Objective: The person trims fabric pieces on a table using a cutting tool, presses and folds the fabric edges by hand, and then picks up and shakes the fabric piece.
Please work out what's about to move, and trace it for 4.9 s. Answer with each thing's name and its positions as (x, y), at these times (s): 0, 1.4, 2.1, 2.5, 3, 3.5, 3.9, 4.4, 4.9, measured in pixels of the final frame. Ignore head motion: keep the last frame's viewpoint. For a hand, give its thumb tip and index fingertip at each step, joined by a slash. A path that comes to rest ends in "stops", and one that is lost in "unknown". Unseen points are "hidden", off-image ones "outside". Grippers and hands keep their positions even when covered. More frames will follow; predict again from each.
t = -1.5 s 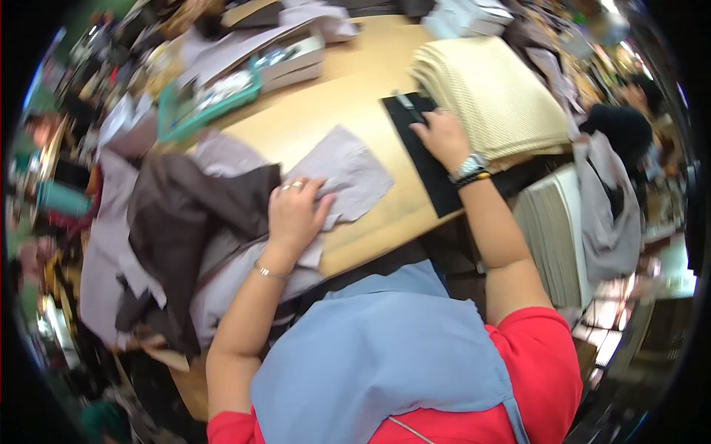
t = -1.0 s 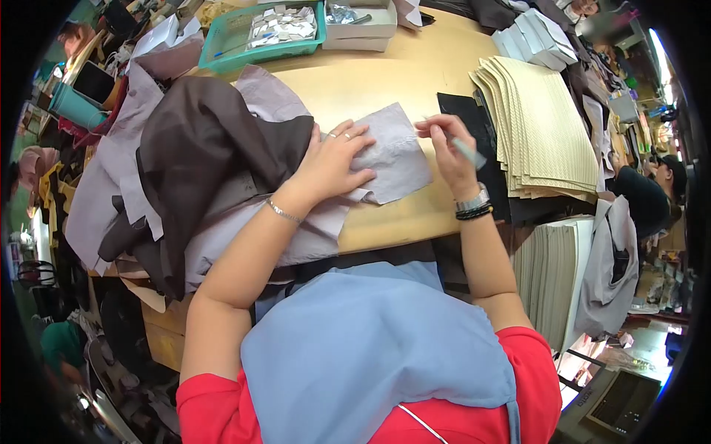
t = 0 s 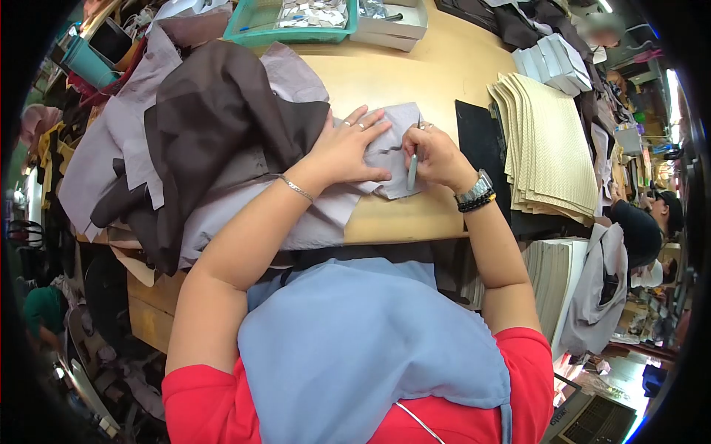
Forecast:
gray-handled pointed tool: (413, 163) (436, 166) (489, 173) (456, 147) (389, 154) (392, 165) (400, 172) (453, 187) (437, 165)
brown and lilac sewn fabric piece: (233, 139) (246, 140) (248, 137) (255, 132) (246, 133) (242, 135) (238, 134) (241, 132) (244, 140)
left hand: (384, 180)/(387, 123) (410, 177)/(409, 116) (405, 164)/(407, 113) (380, 164)/(376, 150) (382, 180)/(373, 135) (375, 186)/(369, 127) (381, 191)/(376, 131) (380, 190)/(383, 137) (367, 191)/(369, 150)
right hand: (417, 155)/(414, 150) (425, 156)/(434, 148) (473, 151)/(453, 158) (428, 141)/(426, 136) (396, 162)/(386, 153) (378, 164)/(390, 160) (385, 171)/(396, 169) (418, 176)/(417, 179) (407, 161)/(403, 150)

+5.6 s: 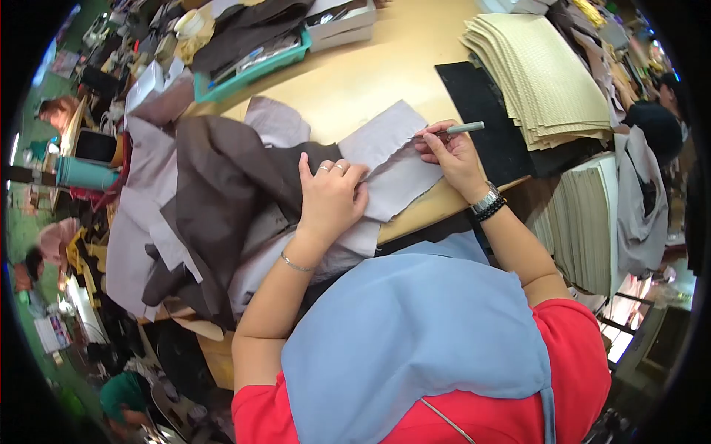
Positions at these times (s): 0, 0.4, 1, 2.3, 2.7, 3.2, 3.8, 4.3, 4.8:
gray-handled pointed tool: (455, 130) (451, 123) (429, 125) (434, 113) (429, 120) (429, 117) (449, 107) (446, 118) (459, 118)
brown and lilac sewn fabric piece: (253, 198) (264, 195) (266, 194) stops
left hand: (364, 184)/(363, 172) (407, 160)/(400, 136) (409, 163)/(400, 133) (411, 164)/(397, 146) (412, 166)/(400, 149) (411, 163)/(405, 146) (411, 164)/(411, 142) (411, 164)/(416, 136) (392, 142)/(412, 137)
right hand: (425, 136)/(424, 132) (425, 134)/(427, 127) (414, 137)/(417, 130) (421, 127)/(425, 121) (416, 137)/(418, 127) (421, 130)/(423, 122) (439, 117)/(442, 112) (429, 127)/(432, 120) (433, 126)/(434, 124)

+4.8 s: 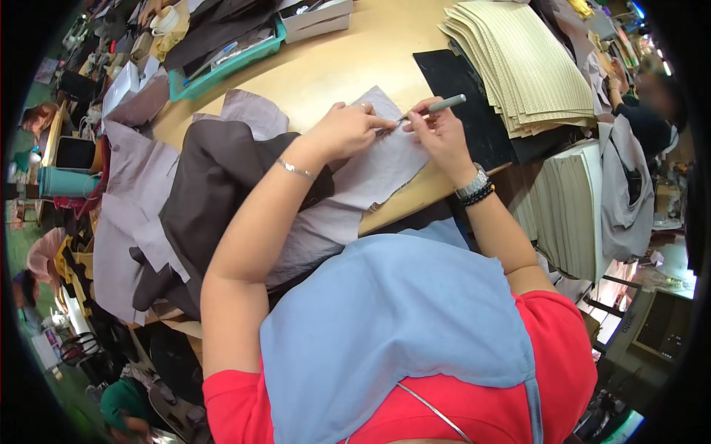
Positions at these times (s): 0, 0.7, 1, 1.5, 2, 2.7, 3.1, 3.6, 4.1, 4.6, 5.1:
gray-handled pointed tool: (438, 107) (412, 116) (404, 118) (404, 127) (385, 148) (410, 126) (402, 129) (389, 139) (397, 146) (388, 149) (389, 148)
brown and lilac sewn fabric piece: (247, 186) (234, 183) (230, 182) (225, 182) (225, 182) (224, 182) (224, 184) (225, 184) (226, 186) (223, 200) (223, 201)
left hand: (370, 132)/(390, 126) (360, 126)/(390, 126) (362, 127)/(393, 126) (365, 126)/(396, 126) (364, 129)/(398, 128) (366, 127)/(400, 125) (365, 130)/(398, 124) (372, 129)/(400, 126) (371, 135)/(398, 129) (329, 177)/(328, 151) (331, 200)/(324, 176)
right hand: (411, 116)/(412, 113) (388, 133)/(390, 127) (378, 135)/(381, 134) (380, 136)/(381, 134) (363, 167)/(366, 165) (387, 135)/(389, 133) (378, 140)/(382, 137) (362, 152)/(368, 149) (370, 157)/(374, 155) stops

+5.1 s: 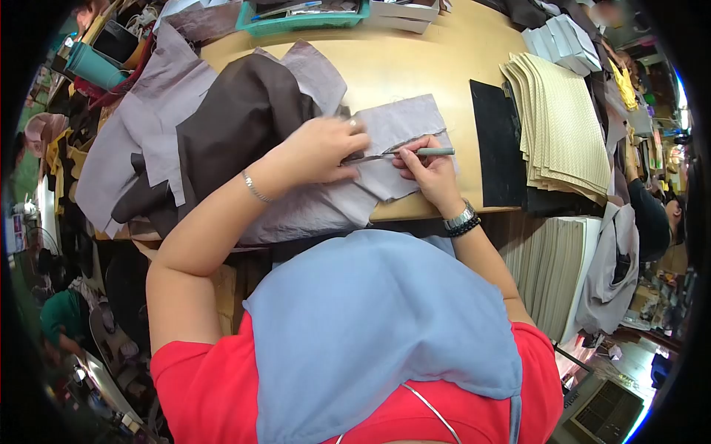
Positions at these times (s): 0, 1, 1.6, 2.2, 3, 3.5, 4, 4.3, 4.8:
gray-handled pointed tool: (424, 152) (423, 149) (424, 152) (414, 155) (423, 151) (418, 154) (411, 154) (403, 155) (404, 153)
left hand: (355, 178)/(358, 153) (351, 182)/(394, 123) (346, 185)/(388, 120) (348, 184)/(387, 119) unknown
right hand: (402, 151)/(405, 151) (400, 148)/(402, 149) (401, 152)/(405, 151) (390, 156)/(394, 155) (402, 161)/(404, 161) (395, 156)/(398, 155) (388, 158)/(392, 158) (379, 159)/(383, 157) (385, 157)/(386, 160)

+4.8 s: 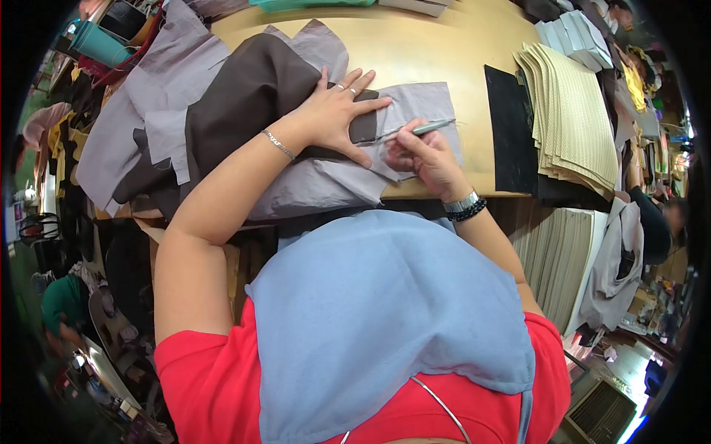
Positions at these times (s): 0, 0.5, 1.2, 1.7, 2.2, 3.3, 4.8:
gray-handled pointed tool: (420, 130) (424, 135) (435, 134) (431, 134) (429, 132) (435, 134) (503, 123)
left hand: (363, 163)/(391, 105) (358, 162)/(371, 113) (359, 162)/(370, 115) unknown
right hand: (401, 134)/(401, 137) (400, 134)/(404, 133) (408, 131)/(414, 131) (406, 132)/(413, 131) (403, 130)/(410, 130) (408, 132)/(415, 131) (481, 122)/(479, 117)

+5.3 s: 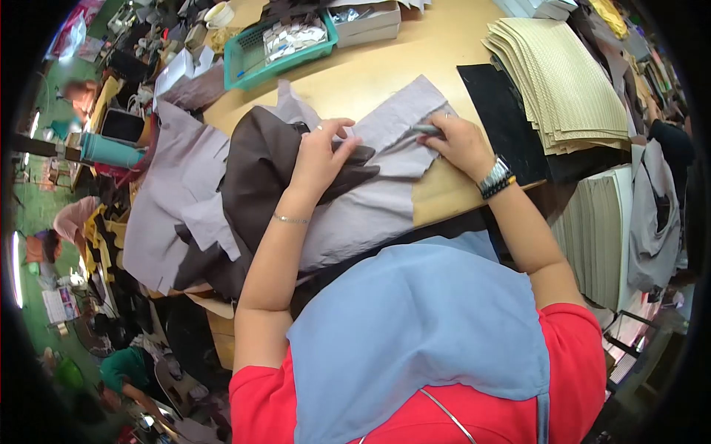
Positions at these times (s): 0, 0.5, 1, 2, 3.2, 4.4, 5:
gray-handled pointed tool: (431, 131) (404, 173) (398, 158) (468, 126) (488, 112) stops
brown and lilac sewn fabric piece: (283, 183) (286, 178) (288, 181) (291, 174) (288, 173) (288, 167) (288, 167)
left hand: (361, 142)/(354, 131) (372, 157)/(376, 142) (379, 166)/(366, 156) (380, 118)/(373, 111) (389, 129)/(402, 117) stops
right hand: (421, 142)/(428, 131) (405, 173)/(397, 164) (409, 162)/(401, 151) (456, 118)/(458, 112) (424, 137)/(417, 115) stops

